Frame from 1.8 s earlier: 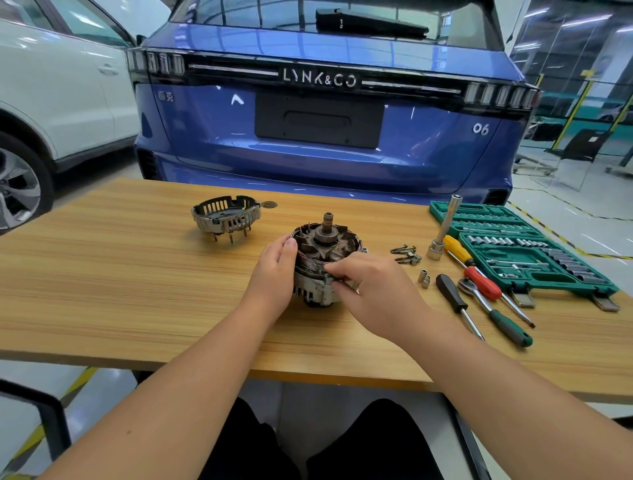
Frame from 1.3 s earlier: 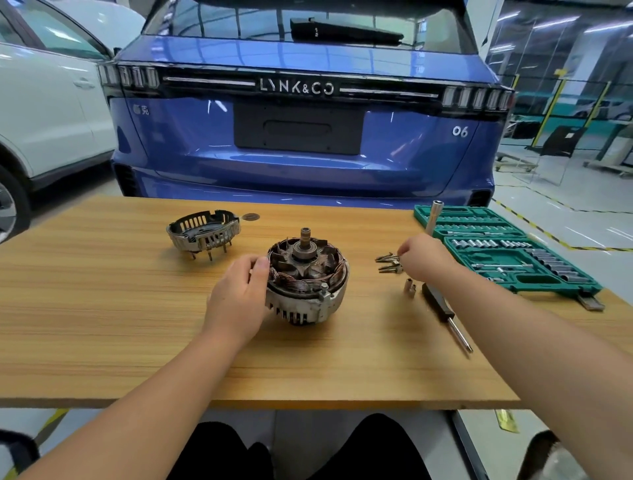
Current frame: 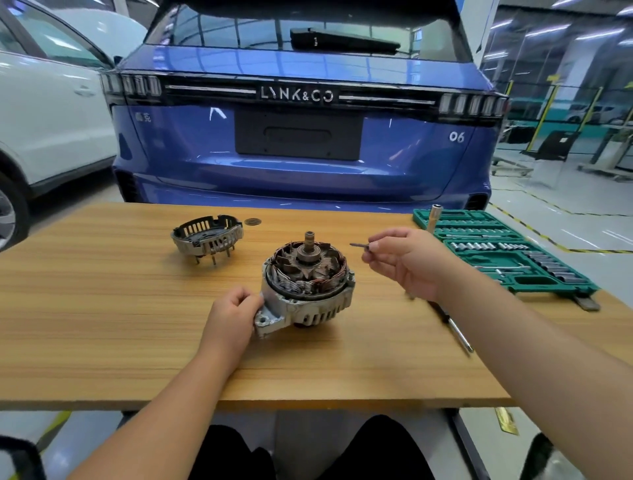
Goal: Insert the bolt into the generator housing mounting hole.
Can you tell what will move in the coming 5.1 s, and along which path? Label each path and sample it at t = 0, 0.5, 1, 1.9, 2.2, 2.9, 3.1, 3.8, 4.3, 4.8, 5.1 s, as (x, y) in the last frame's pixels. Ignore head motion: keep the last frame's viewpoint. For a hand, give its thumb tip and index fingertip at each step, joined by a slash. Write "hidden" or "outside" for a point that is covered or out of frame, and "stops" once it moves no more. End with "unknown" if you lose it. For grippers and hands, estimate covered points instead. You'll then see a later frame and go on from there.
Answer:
silver generator housing with rotor: (308, 281) (303, 286) (303, 284) (292, 286) (293, 286) (292, 285) (292, 286) (301, 285) (307, 284) stops
steel housing bolt: (360, 245) (327, 266) (334, 272) (295, 289) (298, 289) (294, 291) (294, 292) (308, 292) stops
left hand: (258, 295)/(257, 312) (272, 309)/(280, 322) (271, 307)/(272, 329) (273, 308)/(276, 326) (273, 308)/(276, 325) (272, 309)/(262, 329) (273, 308)/(267, 327) (267, 303)/(268, 326) (252, 266)/(274, 271) (232, 268)/(255, 288) (247, 267)/(258, 266)
right hand: (370, 249)/(366, 242) (356, 273)/(334, 260) (339, 272)/(328, 259) (301, 287)/(294, 276) (303, 286)/(294, 276) (301, 286)/(293, 278) (301, 288)/(293, 276) (326, 268)/(318, 260) (412, 252)/(405, 250) (401, 267)/(401, 266) (396, 260)/(397, 259)

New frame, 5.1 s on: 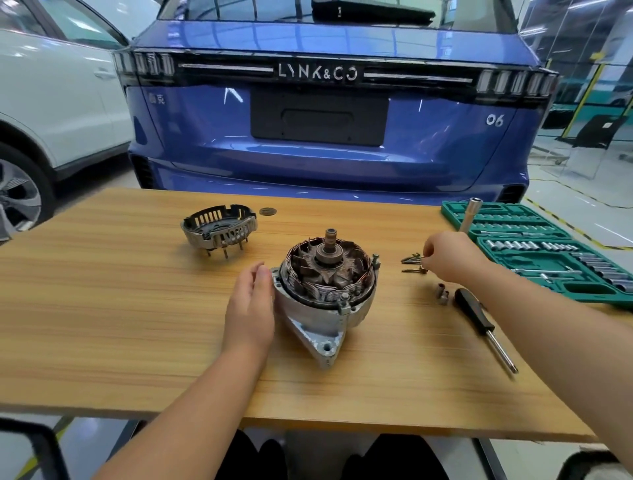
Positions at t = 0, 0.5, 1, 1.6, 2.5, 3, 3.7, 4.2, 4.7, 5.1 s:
silver generator housing with rotor: (326, 291) (326, 288) (327, 289) (321, 291) (312, 291) (312, 290) (327, 292) (330, 292) stops
steel housing bolt: hidden (384, 251) (354, 287) (331, 303) (316, 306) (318, 306) (376, 264) stops
steel housing bolt: hidden hidden hidden hidden hidden hidden hidden (406, 258) (389, 274) (389, 301)
left hand: (259, 267)/(272, 264) (260, 274)/(264, 286) (271, 288)/(279, 298) (274, 289)/(279, 300) (274, 289)/(277, 300) (274, 287)/(277, 300) (258, 286)/(277, 295) (272, 280)/(291, 289) (289, 291)/(277, 290) (294, 294)/(281, 291)
right hand: (425, 260)/(426, 258) (389, 237)/(386, 238) (358, 287)/(349, 273) (345, 276)/(328, 285) (321, 290)/(311, 288) (322, 290)/(314, 288) (438, 268)/(431, 265) (415, 261)/(412, 256) (392, 248)/(390, 240) (381, 288)/(369, 270)

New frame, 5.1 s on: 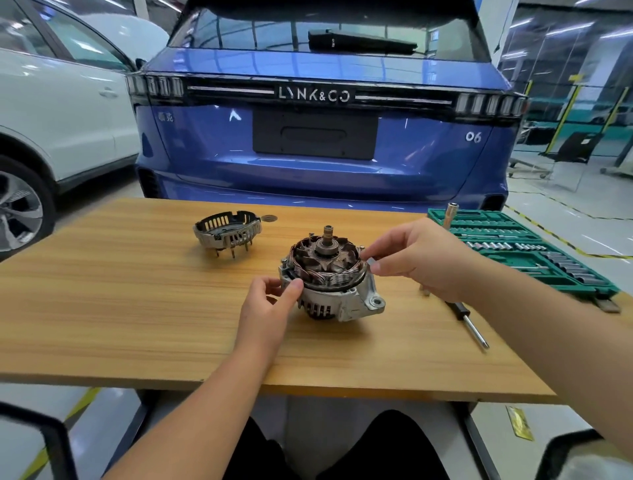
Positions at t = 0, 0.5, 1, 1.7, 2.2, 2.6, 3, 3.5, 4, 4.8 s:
silver generator housing with rotor: (328, 277) (327, 277) (326, 276) (325, 277) (326, 278) (328, 277) (325, 275) (321, 260) stops
steel housing bolt: (371, 262) (349, 270) (346, 277) (343, 282) (343, 284) (338, 266) stops
black-handled socket driver: (467, 320) (467, 320) (467, 320) (467, 320) (467, 320) (467, 320) (467, 320) (467, 320) (475, 322) (479, 270)
left hand: (298, 279)/(286, 280) (298, 280)/(287, 281) (298, 280)/(288, 280) (297, 278)/(288, 281) (297, 278)/(288, 280) (293, 278)/(288, 278) (334, 307)/(290, 258) (326, 283)/(288, 243) (413, 303)/(414, 286) (428, 283)/(430, 276)
right hand: (370, 272)/(360, 257) (353, 266)/(336, 257) (356, 274)/(336, 269) (346, 280)/(338, 273) (345, 282)/(337, 274) (363, 253)/(353, 248) (360, 304)/(351, 266) (350, 282)/(361, 252) (444, 269)/(438, 259) (460, 263)/(469, 241)

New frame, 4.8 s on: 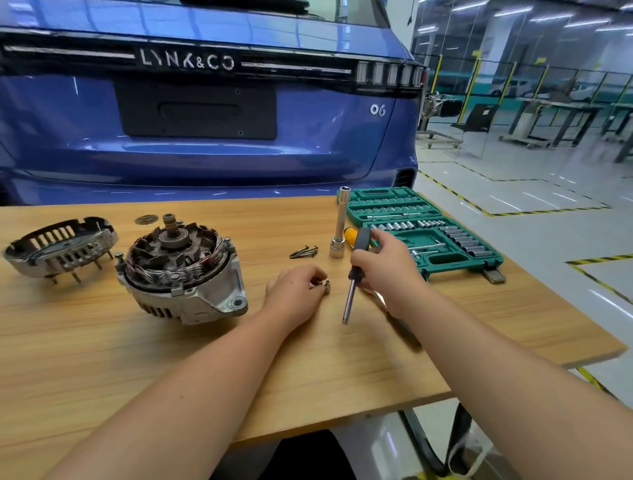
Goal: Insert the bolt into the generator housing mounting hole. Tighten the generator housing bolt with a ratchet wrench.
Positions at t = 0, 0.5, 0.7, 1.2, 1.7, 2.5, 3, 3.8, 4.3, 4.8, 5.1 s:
black-handled socket driver: (356, 272) (286, 276) (279, 294) (264, 315) (267, 327) (281, 308) (270, 316) (270, 316) (266, 319) (264, 309) (230, 322)
small steel socket: (321, 285) (302, 322) (295, 335) (290, 345) hidden hidden hidden hidden hidden hidden hidden
green-handled ratchet wrench: (398, 322) (398, 322) (398, 322) (398, 322) (398, 322) (380, 300) (298, 263) (288, 266) (281, 270) (358, 252) (334, 255)
left hand: (325, 281)/(327, 272) (304, 324)/(306, 311) (300, 337)/(301, 322) (294, 346)/(297, 334) (297, 333)/(293, 346) (296, 331)/(296, 335) (292, 335)/(288, 343) (292, 335)/(290, 341) (292, 336)/(289, 343) (287, 334)/(282, 345) (278, 336)/(269, 349)
right hand: (350, 257)/(361, 230) (294, 262)/(305, 217) (283, 277)/(292, 234) (266, 296)/(274, 241) (276, 278)/(285, 247) (355, 278)/(353, 251) (297, 259)/(275, 239) (298, 256)/(274, 243) (289, 259)/(265, 248) (248, 322)/(277, 320) (263, 230)/(246, 250)

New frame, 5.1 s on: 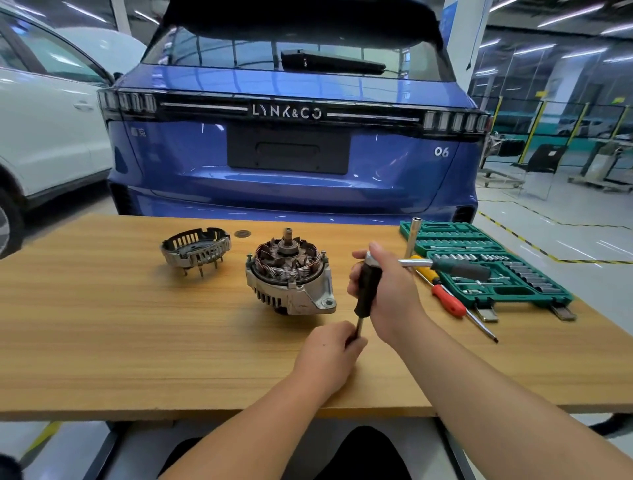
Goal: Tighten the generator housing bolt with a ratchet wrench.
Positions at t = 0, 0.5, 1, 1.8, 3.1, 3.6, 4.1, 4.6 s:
black-handled socket driver: (366, 297) (310, 216) (294, 214) (293, 215) (291, 228) (285, 219) (297, 225) (291, 246)
small steel socket: hidden (300, 275) (286, 271) stops
green-handled ratchet wrench: (430, 264) (360, 153) (339, 151) (334, 154) (217, 154) (323, 160) (248, 142) (259, 176)
left hand: (364, 333)/(355, 343) (277, 313)/(247, 278) (286, 318)/(249, 272) (294, 278)/(292, 264) (298, 283)/(294, 257) stops
right hand: (369, 244)/(350, 259) (321, 149)/(311, 170) (303, 155)/(296, 170) (297, 161)/(292, 169) (247, 155)/(262, 184) (280, 149)/(275, 140) (274, 156)/(286, 169) (276, 166)/(263, 160)

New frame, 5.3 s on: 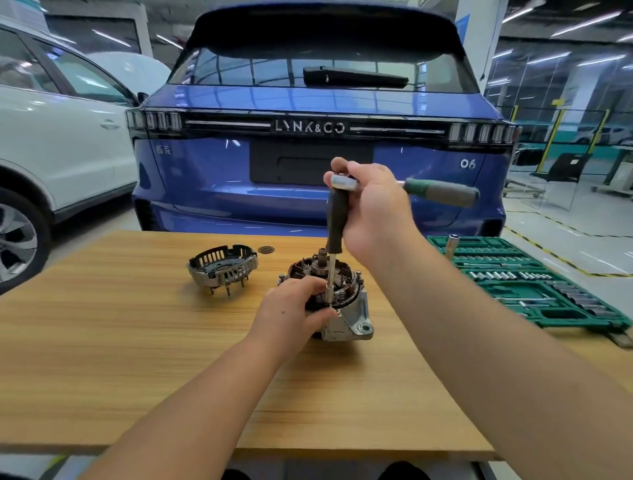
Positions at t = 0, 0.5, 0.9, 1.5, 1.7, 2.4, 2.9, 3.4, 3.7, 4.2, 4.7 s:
black-handled socket driver: (335, 240) (337, 253) (334, 242) (344, 242) (338, 236) (345, 263) (333, 237) (337, 248) (343, 234) (338, 237) (346, 247)
small steel socket: (329, 297) (333, 297) (333, 296) (339, 287) stops
green-handled ratchet wrench: (405, 187) (288, 170) (402, 189) (328, 164) (352, 162) (336, 164) (367, 164) (292, 196) (365, 170) (285, 194) (298, 184)
right hand: (342, 167)/(332, 164) (307, 171)/(326, 195) (338, 172)/(341, 167) (329, 173)/(330, 163) (341, 171)/(331, 173) (335, 178)/(344, 170) (338, 175)/(335, 174) (326, 180)/(324, 174) (338, 173)/(330, 177) (339, 204)/(319, 182) (329, 177)/(334, 174)

